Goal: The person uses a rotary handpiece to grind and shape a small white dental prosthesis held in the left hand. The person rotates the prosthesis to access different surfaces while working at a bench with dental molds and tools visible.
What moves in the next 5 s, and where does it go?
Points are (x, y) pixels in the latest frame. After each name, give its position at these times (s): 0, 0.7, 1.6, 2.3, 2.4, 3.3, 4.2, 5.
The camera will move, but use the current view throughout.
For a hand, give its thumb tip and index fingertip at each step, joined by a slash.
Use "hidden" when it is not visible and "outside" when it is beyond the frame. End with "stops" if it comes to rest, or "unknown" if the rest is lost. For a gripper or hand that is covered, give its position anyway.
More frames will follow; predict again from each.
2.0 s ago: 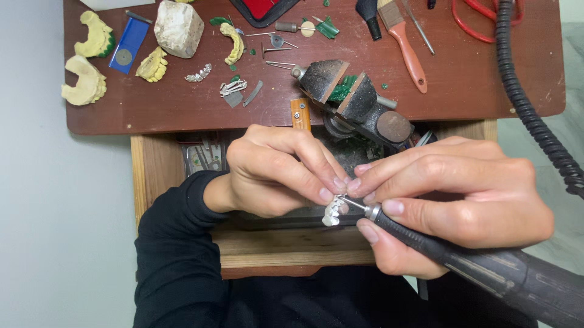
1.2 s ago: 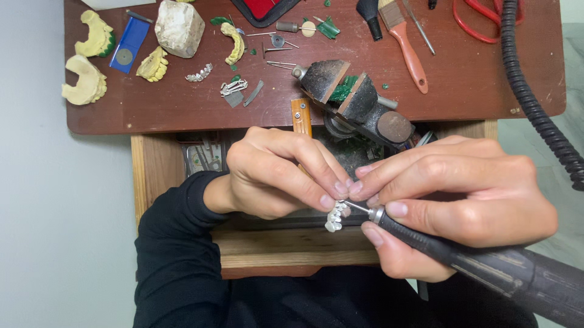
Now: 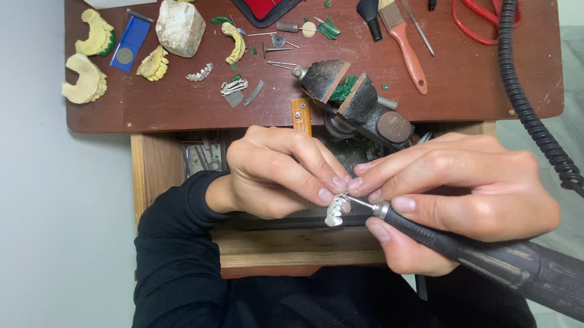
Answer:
black rotary handpiece with coiled cord: (487, 258) (487, 258) (488, 250) (489, 240) (489, 238) (496, 231) (494, 236) (494, 225)
left hand: (334, 206)/(329, 198) (328, 209)/(329, 206) (335, 216)/(330, 201) (332, 213)/(327, 195) (334, 211)/(328, 196) (332, 216)/(327, 198) (332, 215)/(328, 200) (337, 218)/(330, 200)

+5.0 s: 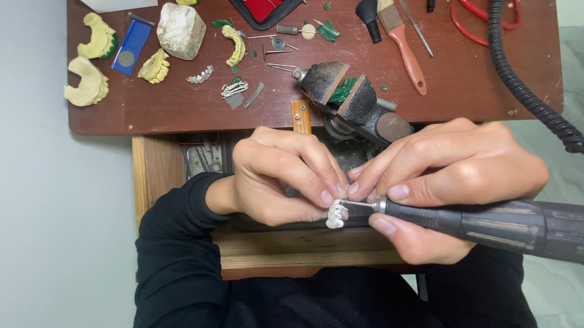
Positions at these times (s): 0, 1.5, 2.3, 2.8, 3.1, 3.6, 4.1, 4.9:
black rotary handpiece with coiled cord: (490, 224) (488, 225) (499, 218) (487, 231) (488, 232) (490, 226) (496, 223) (489, 238)
right hand: (371, 211)/(402, 197) (372, 210)/(400, 198) (385, 211)/(417, 198) (370, 212)/(399, 200) (373, 209)/(401, 199) (372, 210)/(401, 198) (380, 214)/(409, 201) (370, 216)/(400, 204)

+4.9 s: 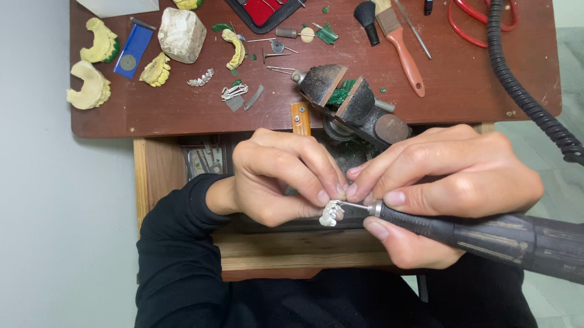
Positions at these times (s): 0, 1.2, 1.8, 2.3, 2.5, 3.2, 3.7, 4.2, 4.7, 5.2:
black rotary handpiece with coiled cord: (484, 237) (488, 231) (483, 234) (483, 233) (492, 225) (483, 233) (484, 235) (487, 238) (486, 240) (496, 234)
left hand: (332, 214)/(324, 200) (327, 211)/(323, 196) (333, 212)/(323, 197) (331, 207)/(323, 194) (329, 210)/(321, 196) (333, 208)/(323, 194) (332, 209)/(322, 195) (327, 210)/(323, 196) (331, 209)/(324, 196) (320, 209)/(320, 196)
right hand: (367, 216)/(396, 204) (375, 220)/(407, 206) (370, 219)/(395, 205) (368, 215)/(393, 204) (377, 216)/(407, 204) (367, 217)/(398, 203) (366, 219)/(394, 206) (374, 223)/(406, 206) (370, 219)/(397, 206) (386, 219)/(413, 205)

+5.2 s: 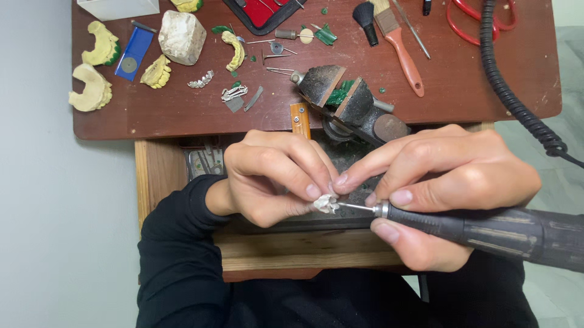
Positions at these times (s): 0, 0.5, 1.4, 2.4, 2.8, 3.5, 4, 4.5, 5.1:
small silvery-white dental prosthesis: (326, 204) (324, 204) (331, 206) (331, 209) (332, 214) (333, 210) stops
black rotary handpiece with coiled cord: (491, 232) (484, 242) (481, 235) (481, 240) (479, 239) (483, 235) (484, 236) (487, 235) (485, 241)
left hand: (317, 208)/(318, 196) (316, 215)/(310, 199) (327, 215)/(316, 204) (329, 217)/(316, 207) (328, 219)/(317, 211) (328, 217)/(317, 208) (331, 215)/(320, 209) stops
right hand: (383, 219)/(409, 204) (372, 221)/(406, 204) (373, 213)/(401, 201) (375, 219)/(402, 203) (371, 215)/(397, 202) (372, 213)/(403, 201) (376, 215)/(404, 202) (378, 213)/(406, 203) (374, 211)/(404, 206)

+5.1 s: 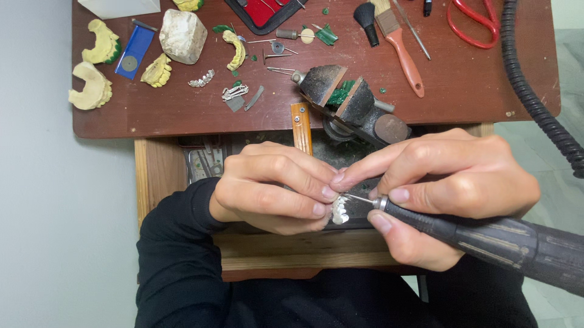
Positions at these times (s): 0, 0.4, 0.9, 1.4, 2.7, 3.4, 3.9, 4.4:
small silvery-white dental prosthesis: (339, 210) (339, 212) (339, 212) (339, 211) (335, 212) (330, 207) (325, 208) (330, 209)
black rotary handpiece with coiled cord: (487, 240) (491, 237) (485, 243) (485, 244) (489, 237) (492, 258) (489, 252) (477, 248)
left hand: (334, 217)/(324, 209) (336, 217)/(325, 211) (337, 216)/(324, 212) (336, 217)/(324, 211) (333, 214)/(320, 210) (310, 207)/(322, 212) (323, 216)/(318, 205) (321, 223)/(327, 202)
right hand: (376, 210)/(406, 205) (381, 213)/(408, 206) (378, 221)/(405, 208) (375, 217)/(405, 209) (378, 214)/(406, 205) (381, 228)/(412, 214) (377, 229)/(407, 214) (364, 221)/(395, 208)

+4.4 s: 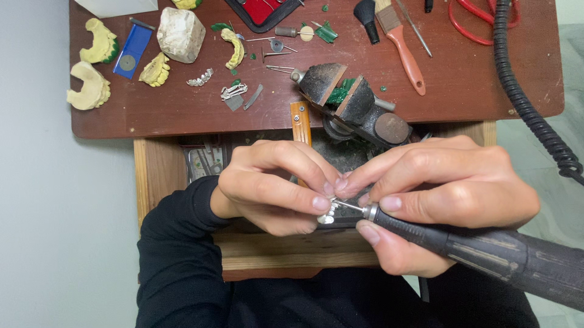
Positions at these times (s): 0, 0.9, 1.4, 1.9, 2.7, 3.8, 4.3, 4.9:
small silvery-white dental prosthesis: (328, 210) (325, 201) (323, 198) (332, 185) (332, 185) (332, 182) (329, 186) (333, 190)
black rotary handpiece with coiled cord: (478, 251) (494, 246) (484, 240) (470, 216) (473, 213) (472, 216) (488, 220) (492, 253)
left hand: (320, 224)/(326, 203) (334, 210)/(325, 192) (325, 194)/(338, 180) (337, 181)/(346, 169) (338, 178)/(344, 165) (338, 174)/(342, 162) (331, 178)/(344, 168) (332, 196)/(334, 173)
right hand: (363, 223)/(395, 210) (379, 225)/(409, 210) (372, 223)/(401, 207) (363, 202)/(392, 186) (364, 203)/(392, 186) (368, 202)/(392, 186) (384, 203)/(404, 188) (384, 221)/(419, 204)

